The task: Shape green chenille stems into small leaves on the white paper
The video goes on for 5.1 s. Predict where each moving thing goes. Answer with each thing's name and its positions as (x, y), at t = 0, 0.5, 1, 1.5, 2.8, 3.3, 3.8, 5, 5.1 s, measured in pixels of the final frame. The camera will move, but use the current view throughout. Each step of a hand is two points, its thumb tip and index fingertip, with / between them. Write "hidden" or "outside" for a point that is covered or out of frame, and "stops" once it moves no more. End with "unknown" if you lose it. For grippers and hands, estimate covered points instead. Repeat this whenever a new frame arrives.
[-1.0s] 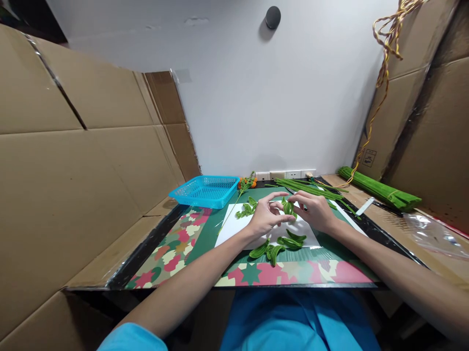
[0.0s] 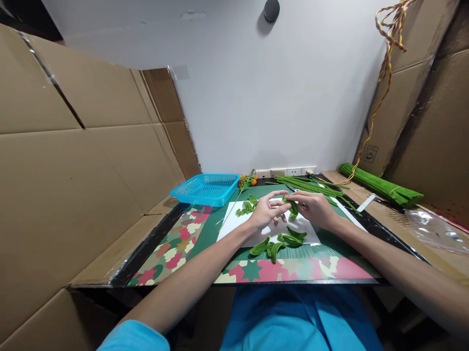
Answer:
left hand: (292, 205)/(289, 193) (289, 202)/(282, 190) (290, 202)/(283, 189) (290, 201)/(283, 190) (289, 201)/(288, 205) (289, 202)/(288, 207) (288, 201)/(287, 205) (290, 204)/(288, 209) (290, 204)/(287, 210)
right hand: (298, 203)/(284, 200) (286, 204)/(287, 205) (287, 204)/(289, 206) (286, 202)/(290, 206) (290, 205)/(285, 195) stops

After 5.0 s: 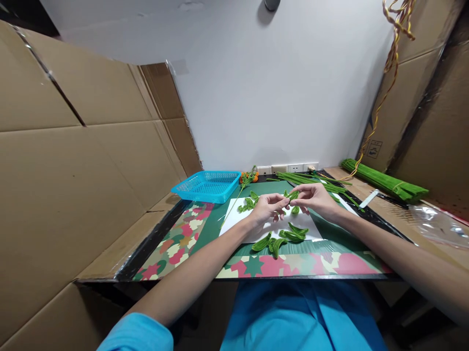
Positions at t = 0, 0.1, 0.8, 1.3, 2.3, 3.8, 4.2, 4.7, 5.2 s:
left hand: (291, 200)/(288, 205) (291, 200)/(288, 206) (290, 194)/(288, 197) (290, 197)/(287, 198) (291, 197)/(288, 198) (292, 208)/(278, 217) (293, 206)/(278, 216) (290, 209)/(277, 218) (294, 200)/(284, 215)
right hand: (291, 203)/(289, 195) (292, 203)/(290, 195) (297, 185)/(297, 195) (295, 186)/(295, 197) (294, 188)/(299, 201) (292, 199)/(305, 210) (292, 197)/(306, 209) (291, 198)/(305, 207) (295, 192)/(309, 202)

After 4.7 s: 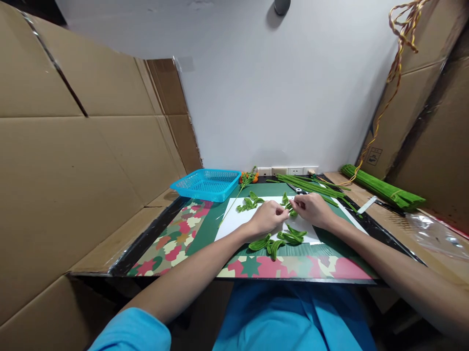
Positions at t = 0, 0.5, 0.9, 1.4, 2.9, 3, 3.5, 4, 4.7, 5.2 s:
green chenille leaf: (290, 206) (294, 201) (292, 199) (291, 199) (290, 197) (290, 196) (289, 195) (289, 195) (286, 193) (285, 196)
left hand: (289, 211)/(276, 220) (294, 202)/(283, 217) (289, 196)/(284, 212) (288, 196)/(284, 212) (289, 198)/(288, 200) (288, 197)/(286, 199) (282, 196)/(283, 195) (283, 194)/(283, 194) (279, 189)/(275, 195) (277, 189)/(273, 199)
right hand: (291, 200)/(304, 210) (295, 195)/(309, 205) (296, 194)/(310, 204) (296, 193)/(309, 203) (292, 200)/(289, 194) (293, 199)/(291, 195) (295, 198)/(292, 192) (297, 198)/(295, 196) (294, 198)/(299, 206) (294, 198)/(304, 208)

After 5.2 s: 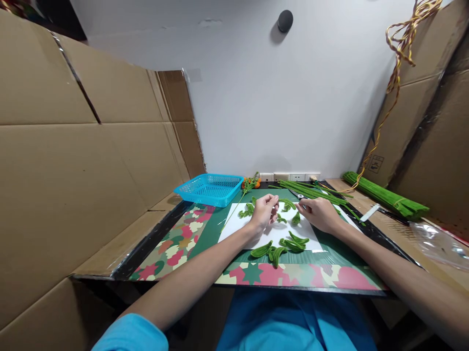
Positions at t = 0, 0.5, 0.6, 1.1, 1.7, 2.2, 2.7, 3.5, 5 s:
green chenille leaf: (288, 202) (288, 202) (288, 202) (290, 201) (289, 201) (290, 202) (297, 208) stops
left hand: (280, 194)/(276, 205) (281, 197)/(277, 205) (282, 197)/(278, 206) (282, 197)/(279, 205) (284, 198)/(280, 208) (286, 199)/(281, 211) (291, 202)/(285, 214) (295, 209)/(292, 220) (295, 212)/(289, 222)
right hand: (297, 204)/(307, 214) (298, 205)/(306, 215) (298, 206)/(306, 216) (297, 205)/(304, 214) (296, 205)/(296, 202) (299, 202)/(307, 212) (300, 200)/(310, 210) (296, 209)/(300, 214) (293, 208)/(300, 217)

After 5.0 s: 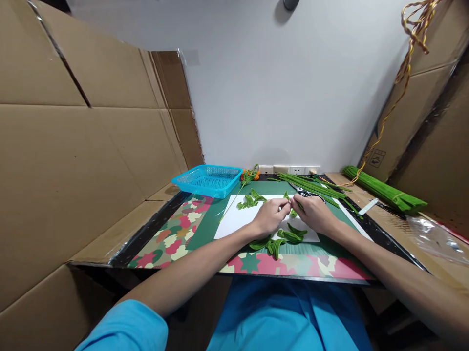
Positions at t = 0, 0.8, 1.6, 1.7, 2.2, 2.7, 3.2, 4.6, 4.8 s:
green chenille leaf: (292, 203) (302, 199) (301, 202) (300, 202) (300, 198) (293, 195) (304, 200) stops
right hand: (292, 200)/(298, 209) (294, 196)/(300, 211) (290, 201)/(300, 214) (290, 201)/(301, 213) (294, 195)/(301, 204) (301, 191)/(312, 202) (291, 201)/(299, 217) stops

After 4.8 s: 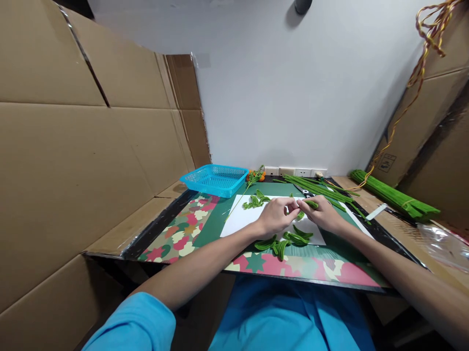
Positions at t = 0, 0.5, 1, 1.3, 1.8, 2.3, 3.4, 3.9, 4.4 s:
green chenille leaf: (312, 204) (311, 204) (303, 204) (300, 202) (298, 194) (303, 197) (302, 196) (297, 192) (298, 189)
left hand: (303, 209)/(298, 216) (298, 213)/(301, 214) (299, 210)/(294, 215) (295, 198)/(290, 210) (292, 193)/(292, 204) (298, 197)/(298, 208) (297, 194)/(293, 201) (293, 191)/(291, 191) (296, 195)/(293, 195)
right hand: (296, 203)/(307, 216) (294, 204)/(305, 218) (300, 196)/(313, 211) (308, 193)/(315, 208) (303, 199)/(312, 210) (307, 198)/(305, 189) (305, 198)/(303, 191) (303, 193)/(308, 202) (299, 193)/(300, 200)

